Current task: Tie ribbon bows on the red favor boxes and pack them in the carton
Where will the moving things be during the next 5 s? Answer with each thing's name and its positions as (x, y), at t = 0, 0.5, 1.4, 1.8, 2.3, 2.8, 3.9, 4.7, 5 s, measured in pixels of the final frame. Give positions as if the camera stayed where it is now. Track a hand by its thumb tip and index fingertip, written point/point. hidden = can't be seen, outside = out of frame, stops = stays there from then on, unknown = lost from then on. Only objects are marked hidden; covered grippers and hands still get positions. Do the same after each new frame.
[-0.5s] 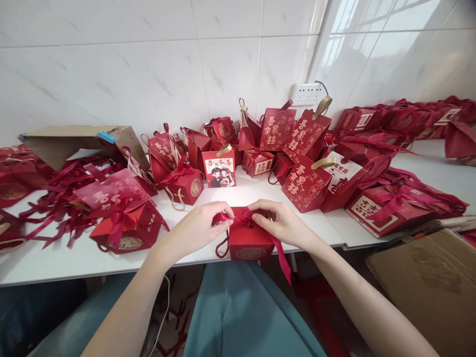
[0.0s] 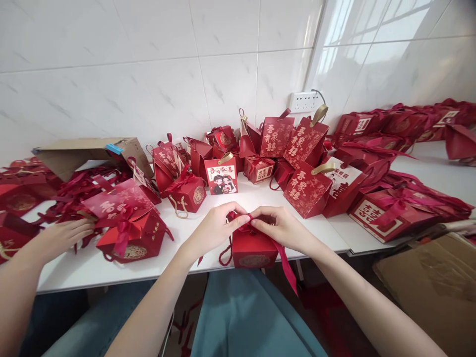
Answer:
left hand: (249, 215)/(247, 216) (243, 211)/(241, 217) (245, 208)/(243, 214) (222, 226)/(228, 229) (235, 216)/(236, 226) (231, 214)/(232, 222) (242, 229)/(247, 225) (240, 217)/(241, 218) (241, 220)/(242, 220)
right hand: (253, 221)/(244, 225) (260, 222)/(255, 228) (252, 220)/(250, 222) (247, 220)/(243, 221) (248, 221)/(242, 223) (246, 221)/(242, 224) (247, 223)/(247, 228) (247, 219)/(246, 222) (248, 219)/(247, 222)

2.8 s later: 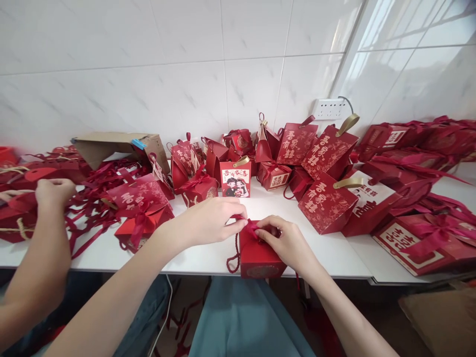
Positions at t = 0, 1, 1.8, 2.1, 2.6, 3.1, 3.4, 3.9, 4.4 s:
left hand: (244, 221)/(245, 229) (253, 237)/(259, 234) (253, 224)/(253, 225) (253, 227)/(254, 228) (260, 229)/(265, 236) (258, 224)/(261, 239) (255, 227)/(260, 241) (254, 226)/(258, 239) (252, 237)/(254, 241)
right hand: (258, 230)/(253, 232) (259, 232)/(259, 237) (260, 227)/(258, 230) (261, 228)/(260, 230) (262, 227)/(263, 231) (266, 238)/(268, 237) (266, 236)/(261, 236) (269, 233)/(267, 241) (278, 237)/(273, 242)

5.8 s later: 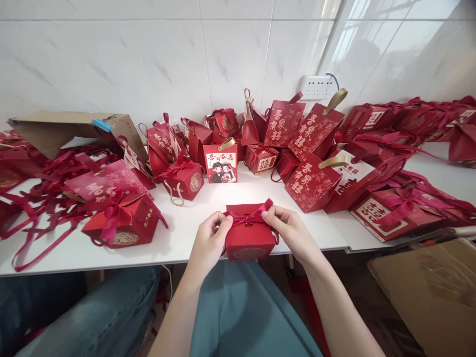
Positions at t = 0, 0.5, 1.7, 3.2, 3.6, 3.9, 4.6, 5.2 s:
left hand: (231, 215)/(222, 233) (226, 217)/(220, 234) (219, 210)/(224, 221) (227, 193)/(226, 196) (248, 221)/(253, 220) (250, 220)/(254, 223) (249, 223)/(255, 224) (250, 223)/(259, 223)
right hand: (261, 210)/(270, 226) (265, 212)/(275, 227) (284, 202)/(273, 216) (251, 187)/(252, 189) (231, 203)/(235, 211) (233, 203)/(236, 209) (249, 185)/(255, 202) (247, 193)/(248, 185)

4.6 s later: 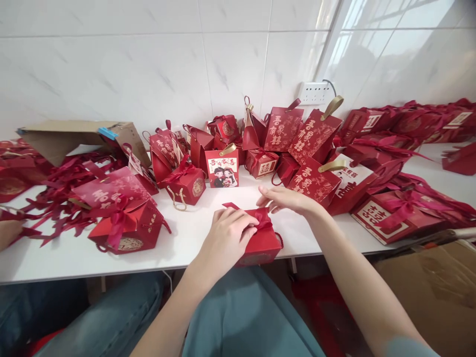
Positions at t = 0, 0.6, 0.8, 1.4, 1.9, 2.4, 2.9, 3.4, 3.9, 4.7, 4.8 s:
red hexagonal favor box with red cord handles: (258, 238) (258, 237) (254, 236) (252, 234) (253, 235) (253, 233) (230, 232) (231, 233) (239, 229) (249, 226) (261, 227)
left hand: (251, 227)/(257, 227) (253, 227)/(261, 226) (237, 220)/(238, 212) (230, 224)/(221, 241) (227, 226)/(226, 243) (243, 246)/(225, 218) (194, 226)/(190, 215) (206, 230)/(201, 249) (220, 245)/(218, 259) (235, 230)/(232, 232) (252, 247)/(252, 251)
right hand: (250, 189)/(256, 205) (248, 197)/(249, 189) (272, 191)/(273, 204) (265, 214)/(278, 230) (271, 216)/(278, 231) (285, 210)/(270, 209) (295, 224)/(299, 252) (260, 235)/(269, 257) (259, 245)/(265, 265) (256, 252)/(274, 201) (265, 256)/(292, 208)

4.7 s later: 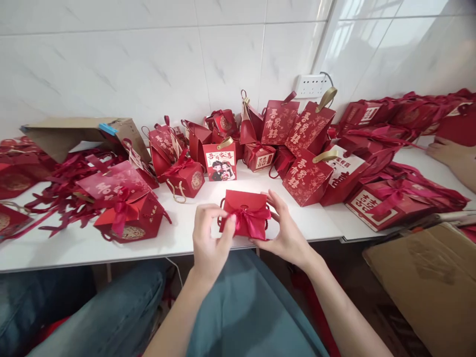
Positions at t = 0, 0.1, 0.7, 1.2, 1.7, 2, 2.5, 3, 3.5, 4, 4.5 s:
red hexagonal favor box with red cord handles: (245, 214) (255, 215) (303, 224) (344, 244) outside outside hidden hidden hidden hidden hidden
left hand: (230, 217)/(228, 219) (246, 231)/(245, 233) (310, 254)/(318, 264) (349, 279)/(361, 290) (310, 232)/(320, 216) (289, 226)/(315, 217) (293, 224)/(315, 217) (291, 222)/(309, 213) (291, 219)/(307, 213) (293, 221)/(311, 214) (288, 229)/(315, 218)
right hand: (252, 238)/(268, 190) (260, 241)/(284, 195) (304, 255)/(363, 211) (341, 279)/(431, 244) unknown

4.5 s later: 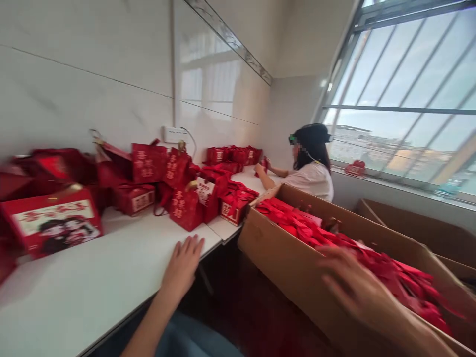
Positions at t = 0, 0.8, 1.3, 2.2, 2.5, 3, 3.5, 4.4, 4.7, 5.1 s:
red hexagonal favor box with gold cord handles: outside outside outside (91, 286) (96, 282) (95, 280) (98, 283) (98, 284) (96, 288) (100, 283)
left hand: (181, 266)/(202, 241) outside outside (42, 302)/(31, 292) (22, 291)/(27, 291) (62, 270)/(60, 286) (52, 283)/(56, 295) (67, 273)/(69, 282) (75, 272)/(73, 276) (71, 271)/(64, 292)
right hand: (322, 273)/(315, 266) (115, 301)/(119, 309) (123, 302)/(119, 307) (142, 244)/(138, 265) (139, 242)/(140, 260) (109, 243)/(130, 257) (109, 247)/(132, 260) (111, 242)/(137, 257) (111, 243)/(136, 258) (114, 245)/(137, 257)

